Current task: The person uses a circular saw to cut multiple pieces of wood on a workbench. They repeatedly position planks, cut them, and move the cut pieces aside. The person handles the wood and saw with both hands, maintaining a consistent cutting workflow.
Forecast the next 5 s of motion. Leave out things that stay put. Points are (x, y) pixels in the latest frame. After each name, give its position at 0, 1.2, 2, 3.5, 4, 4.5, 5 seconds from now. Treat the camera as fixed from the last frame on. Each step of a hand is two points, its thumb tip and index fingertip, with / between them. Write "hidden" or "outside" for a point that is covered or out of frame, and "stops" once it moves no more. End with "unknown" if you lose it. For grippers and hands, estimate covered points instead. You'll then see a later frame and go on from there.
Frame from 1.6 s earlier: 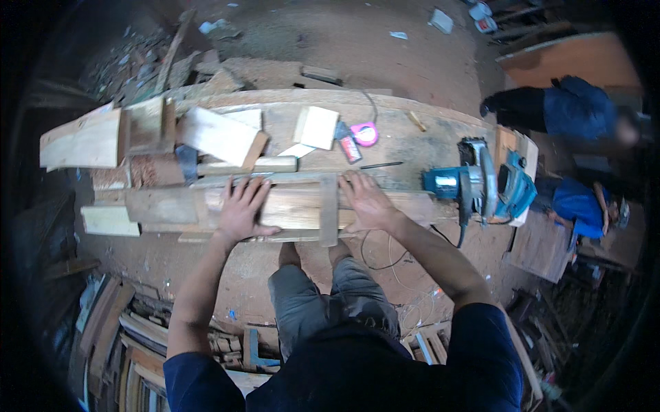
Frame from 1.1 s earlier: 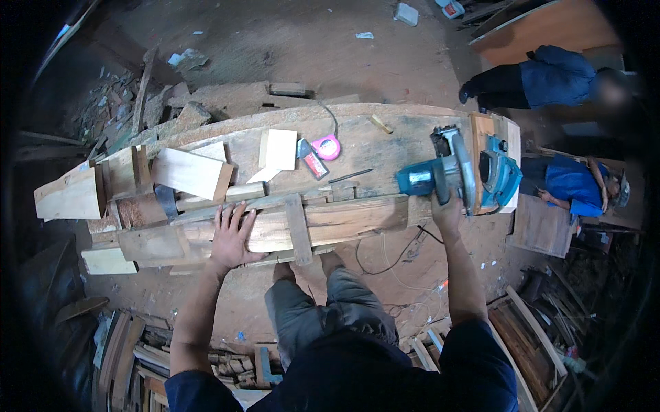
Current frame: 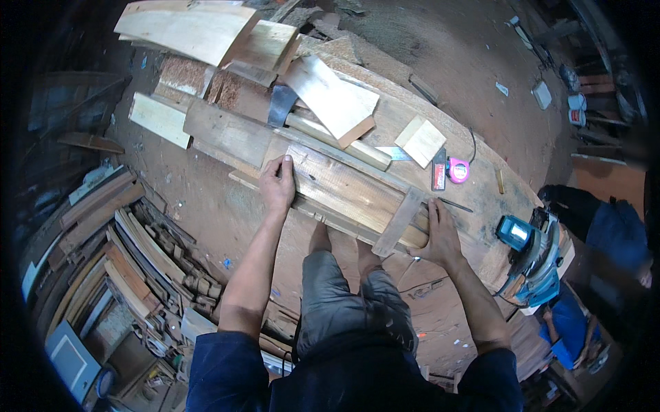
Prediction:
long brown wooden plank: (356, 199) (355, 193) (356, 191) (360, 204) (355, 191) (357, 190) (389, 207)
left hand: (288, 158)/(287, 158) (298, 165)/(295, 157) (312, 153)/(300, 148) (274, 137)/(274, 147) (306, 162)/(301, 164) (322, 169)/(301, 152) (365, 225)/(384, 172)
right hand: (411, 251)/(433, 200) (412, 244)/(434, 197) (423, 229)/(442, 197) (433, 222)/(443, 210) (409, 245)/(433, 198) (414, 242)/(435, 198) (502, 256)/(505, 257)

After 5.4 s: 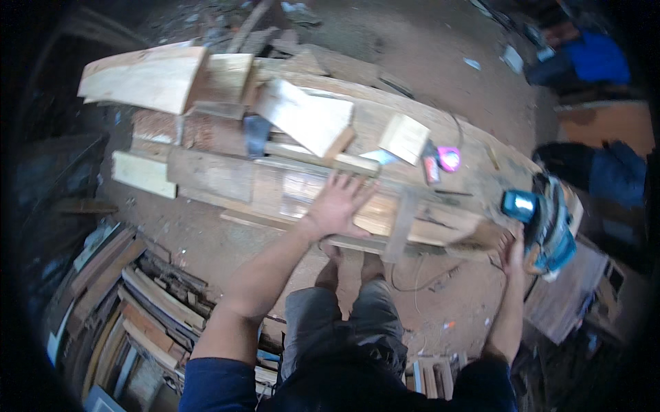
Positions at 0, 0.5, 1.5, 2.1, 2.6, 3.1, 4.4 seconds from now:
thick pale wood block: (303, 118) (303, 118) (478, 249) (503, 283) (506, 274) (502, 271) hidden
right hand: (518, 228)/(503, 227) (488, 217)/(502, 207) (466, 277)/(483, 247) (514, 291)/(503, 285) (518, 279)/(506, 276) (515, 279)/(502, 274) unknown

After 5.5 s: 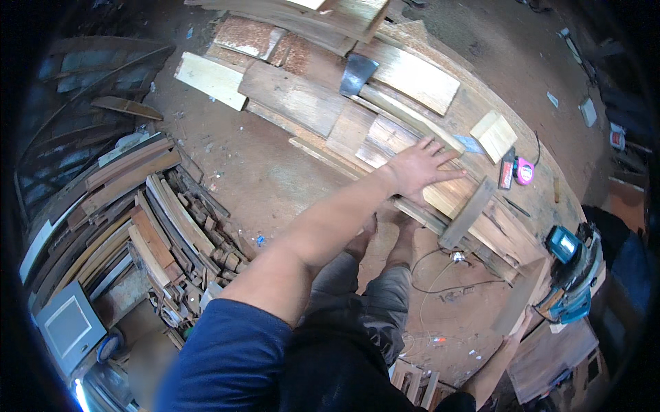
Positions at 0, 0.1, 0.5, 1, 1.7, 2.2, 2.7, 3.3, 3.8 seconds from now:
long brown wooden plank: (458, 196) (460, 196) (476, 205) (485, 209) (479, 201) (488, 205) (502, 221) stops
teal circular saw: (572, 257) (572, 257) (572, 257) (572, 257) (572, 257) (572, 257) (572, 260) (575, 289) (486, 294)
thick pale wood block: (522, 296) (523, 294) (517, 302) (469, 329) (501, 294) (440, 95) (448, 103) stops
left hand: (426, 204)/(466, 173) (426, 204)/(465, 172) (425, 207)/(459, 164) (411, 200)/(445, 161) (412, 203)/(449, 166) (410, 202)/(440, 163) (407, 199)/(439, 164) (400, 197)/(430, 158) (458, 163)/(450, 156)
right hand: (534, 306)/(523, 300) (531, 308)/(521, 301) (521, 317)/(515, 306) (468, 348)/(474, 322) (504, 320)/(512, 283) (435, 127)/(439, 86) (557, 274)/(570, 274) (571, 311)/(570, 309) (480, 329)/(484, 317)

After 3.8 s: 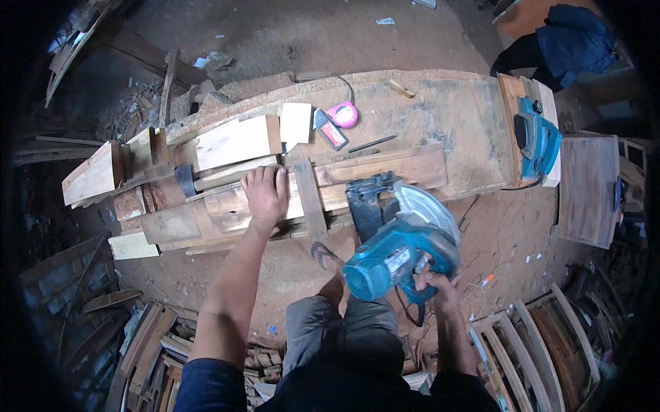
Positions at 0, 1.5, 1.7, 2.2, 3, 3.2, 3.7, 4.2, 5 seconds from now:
teal circular saw: (400, 242) (372, 250) (369, 245) (369, 236) (365, 208) (363, 204) (359, 189) (365, 164) (482, 110)
left hand: (282, 172)/(277, 173) (281, 170)/(276, 169) (281, 171)/(275, 170) (280, 171)/(276, 171) (279, 175)/(274, 175) (278, 175)/(274, 175) (277, 176)/(273, 177) (275, 181)/(268, 183) (273, 185)/(270, 182)
right hand: (428, 275)/(426, 260) (393, 283)/(395, 272) (390, 278)/(392, 268) (386, 271)/(388, 261) (382, 245)/(383, 234) (380, 240)/(381, 230) (378, 226)/(377, 213) (377, 203)/(375, 188) (469, 137)/(483, 120)

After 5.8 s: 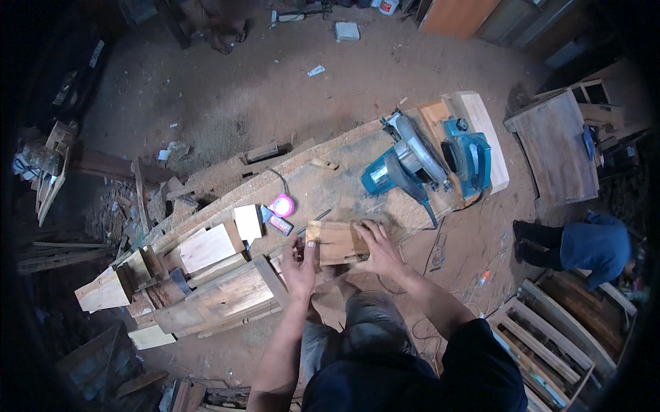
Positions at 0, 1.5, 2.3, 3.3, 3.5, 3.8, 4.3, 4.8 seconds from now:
long brown wooden plank: (237, 290) (254, 289) (224, 294) (228, 295) (235, 294) (237, 295) (238, 300) (249, 299)
short cracked plank offcut: (342, 242) (356, 215) stops
left hand: (306, 243)/(304, 241) (209, 294)/(210, 302) (222, 298)/(215, 303) (217, 306)/(209, 298) (217, 304)/(204, 298) (232, 310)/(203, 294) (250, 320)/(216, 293) (249, 322)/(216, 292)
right hand: (354, 264)/(356, 224) (299, 257)/(303, 254) (322, 258)/(321, 256) (297, 253)/(319, 251) (292, 253)/(314, 249) (281, 277)/(310, 249) (310, 298)/(286, 260) (314, 293)/(288, 260)

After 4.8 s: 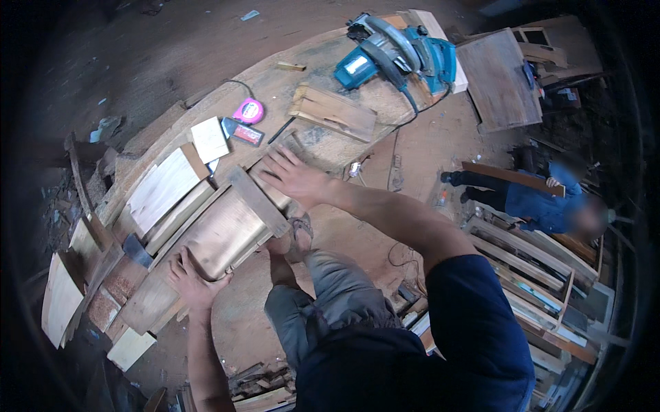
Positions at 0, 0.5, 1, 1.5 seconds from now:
long brown wooden plank: (235, 218) (242, 226) (222, 237) (213, 251)
left hand: (230, 276)/(182, 248) (220, 284)/(180, 255) (204, 304)/(163, 277) (165, 309)/(158, 302)
right hand: (299, 212)/(263, 176) (298, 183)/(301, 163) (277, 202)/(277, 195) (252, 206)/(264, 196)

